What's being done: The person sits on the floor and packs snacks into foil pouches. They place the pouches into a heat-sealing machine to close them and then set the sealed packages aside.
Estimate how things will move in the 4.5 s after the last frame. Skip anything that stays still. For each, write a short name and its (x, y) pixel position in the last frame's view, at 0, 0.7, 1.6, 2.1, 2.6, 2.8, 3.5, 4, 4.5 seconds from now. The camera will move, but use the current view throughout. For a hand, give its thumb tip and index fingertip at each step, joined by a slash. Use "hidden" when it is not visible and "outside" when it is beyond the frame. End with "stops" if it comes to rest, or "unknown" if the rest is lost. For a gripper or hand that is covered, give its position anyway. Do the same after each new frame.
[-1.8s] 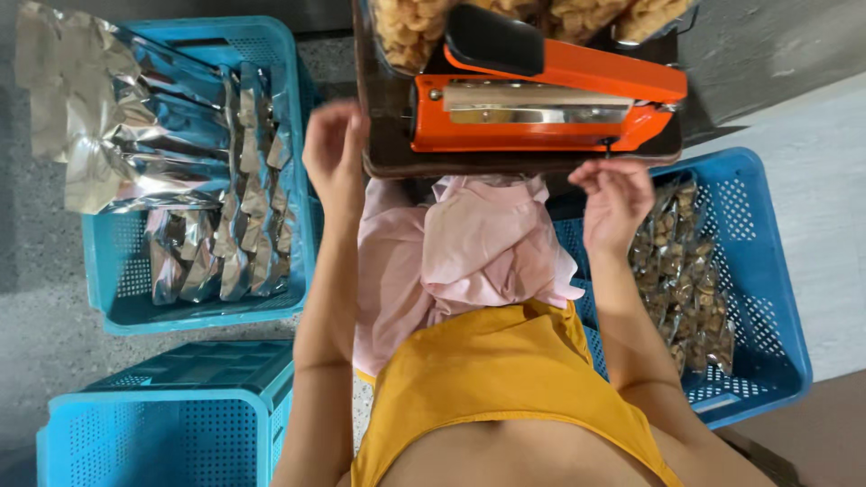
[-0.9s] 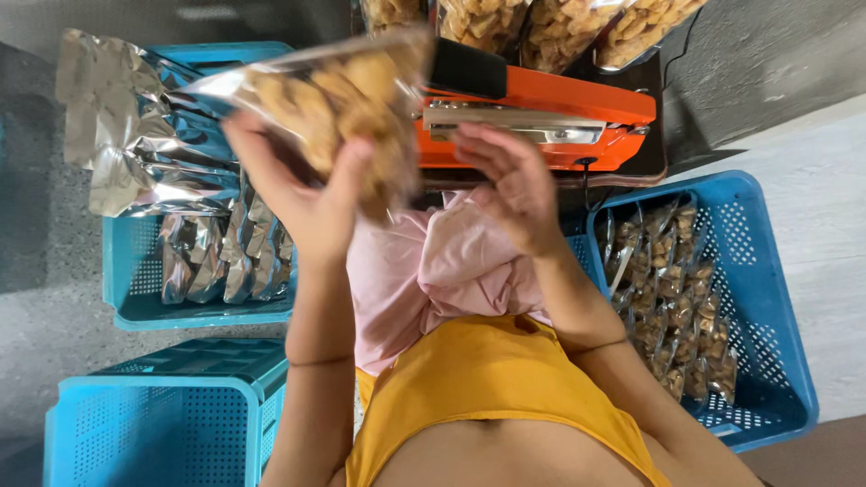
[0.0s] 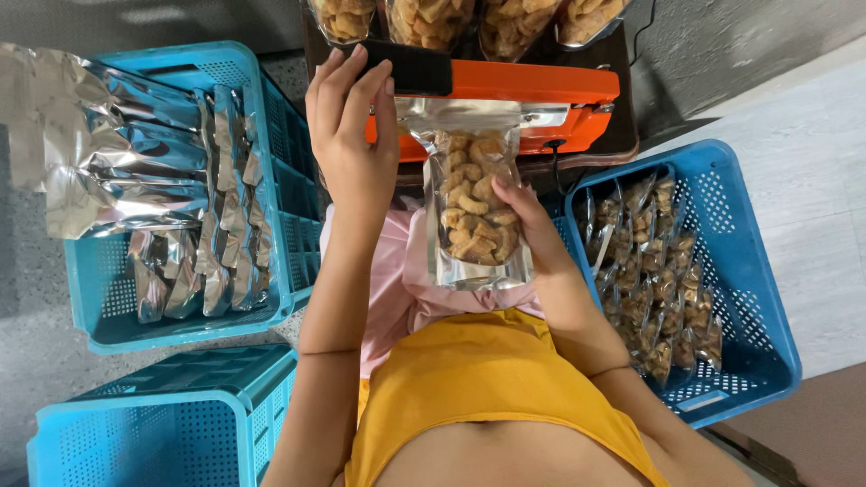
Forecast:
orange heat sealer with black-handled lever: (495, 95) (482, 107) (482, 102) (483, 102) (484, 103) (483, 101) (481, 118) stops
clear foil pouch of snacks: (474, 198) (471, 200) (472, 200) (472, 199) (474, 199) (474, 198) (481, 192) (614, 250) (700, 393)
left hand: (386, 83)/(384, 66) (374, 106)/(370, 90) (373, 103)/(369, 90) (374, 103)/(370, 89) (376, 103)/(372, 90) (378, 103)/(374, 90) (420, 155)/(389, 109) (586, 299)/(584, 209) (656, 388)/(721, 360)
right hand: (498, 181)/(467, 171) (491, 180)/(467, 161) (491, 179)/(463, 167) (490, 179)/(463, 162) (492, 180)/(467, 164) (491, 179)/(465, 165) (506, 191)/(481, 168) (666, 272)/(712, 222) (724, 409)/(759, 396)

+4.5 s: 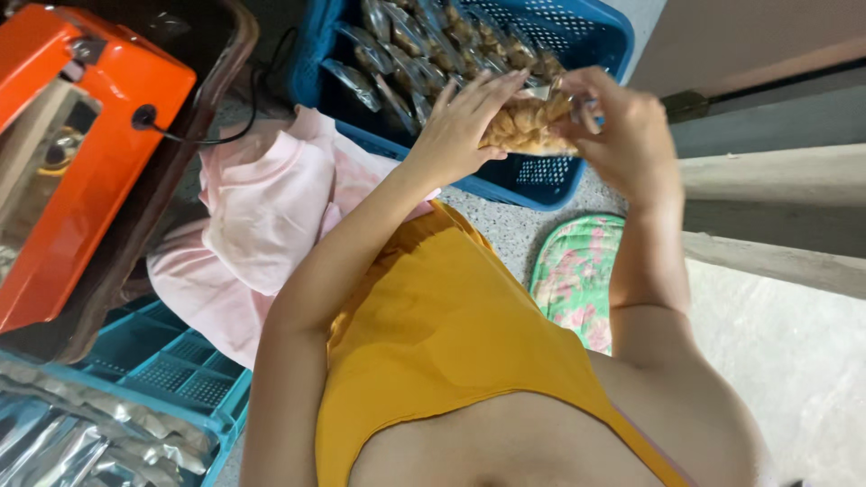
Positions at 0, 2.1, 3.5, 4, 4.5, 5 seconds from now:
orange heat sealer with black-handled lever: (61, 156) (61, 156) outside outside outside outside
left hand: (504, 153)/(515, 77) outside outside outside stops

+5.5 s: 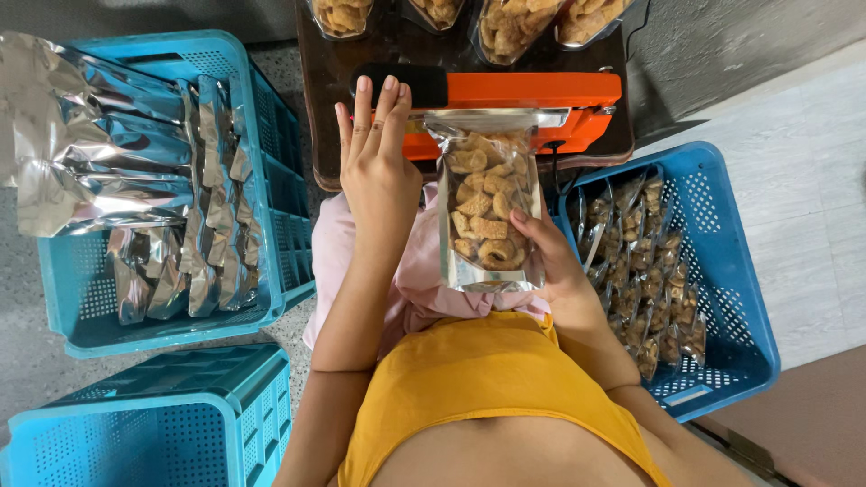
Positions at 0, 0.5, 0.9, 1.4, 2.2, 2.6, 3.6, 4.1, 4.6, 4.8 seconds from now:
orange heat sealer with black-handled lever: (491, 100) (494, 99) (506, 89) (480, 99) stops
clear foil pouch of snacks: (487, 200) (489, 200) (493, 194) (517, 204) (670, 403) (604, 382) hidden hidden hidden hidden
clear foil pouch of snacks: (513, 28) (513, 28) (513, 28) (513, 28) hidden hidden hidden hidden (494, 238) (478, 230)
left hand: (381, 142)/(402, 90) (383, 141)/(404, 90) (405, 138)/(411, 73) (516, 249)/(475, 164) (664, 357)/(687, 335) (637, 338)/(649, 327) (473, 98)/(485, 80) (531, 156)/(501, 59) (488, 166)/(478, 151) (454, 124)/(429, 92)
right hand: (516, 213)/(504, 178) (519, 215)/(506, 176) (518, 219)/(503, 170) (553, 255)/(570, 176) (678, 416)/(701, 414) (595, 380)/(614, 381) unknown

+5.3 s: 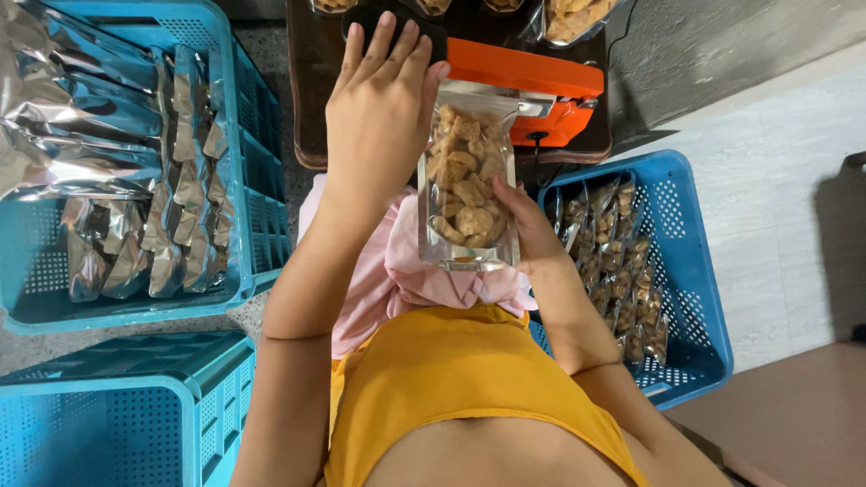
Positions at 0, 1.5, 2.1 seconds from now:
left hand: (439, 64)/(423, 42) (417, 77)/(417, 63) (417, 75)/(417, 61)
right hand: (499, 179)/(466, 169) (495, 193)/(527, 129) (494, 193)/(519, 134)

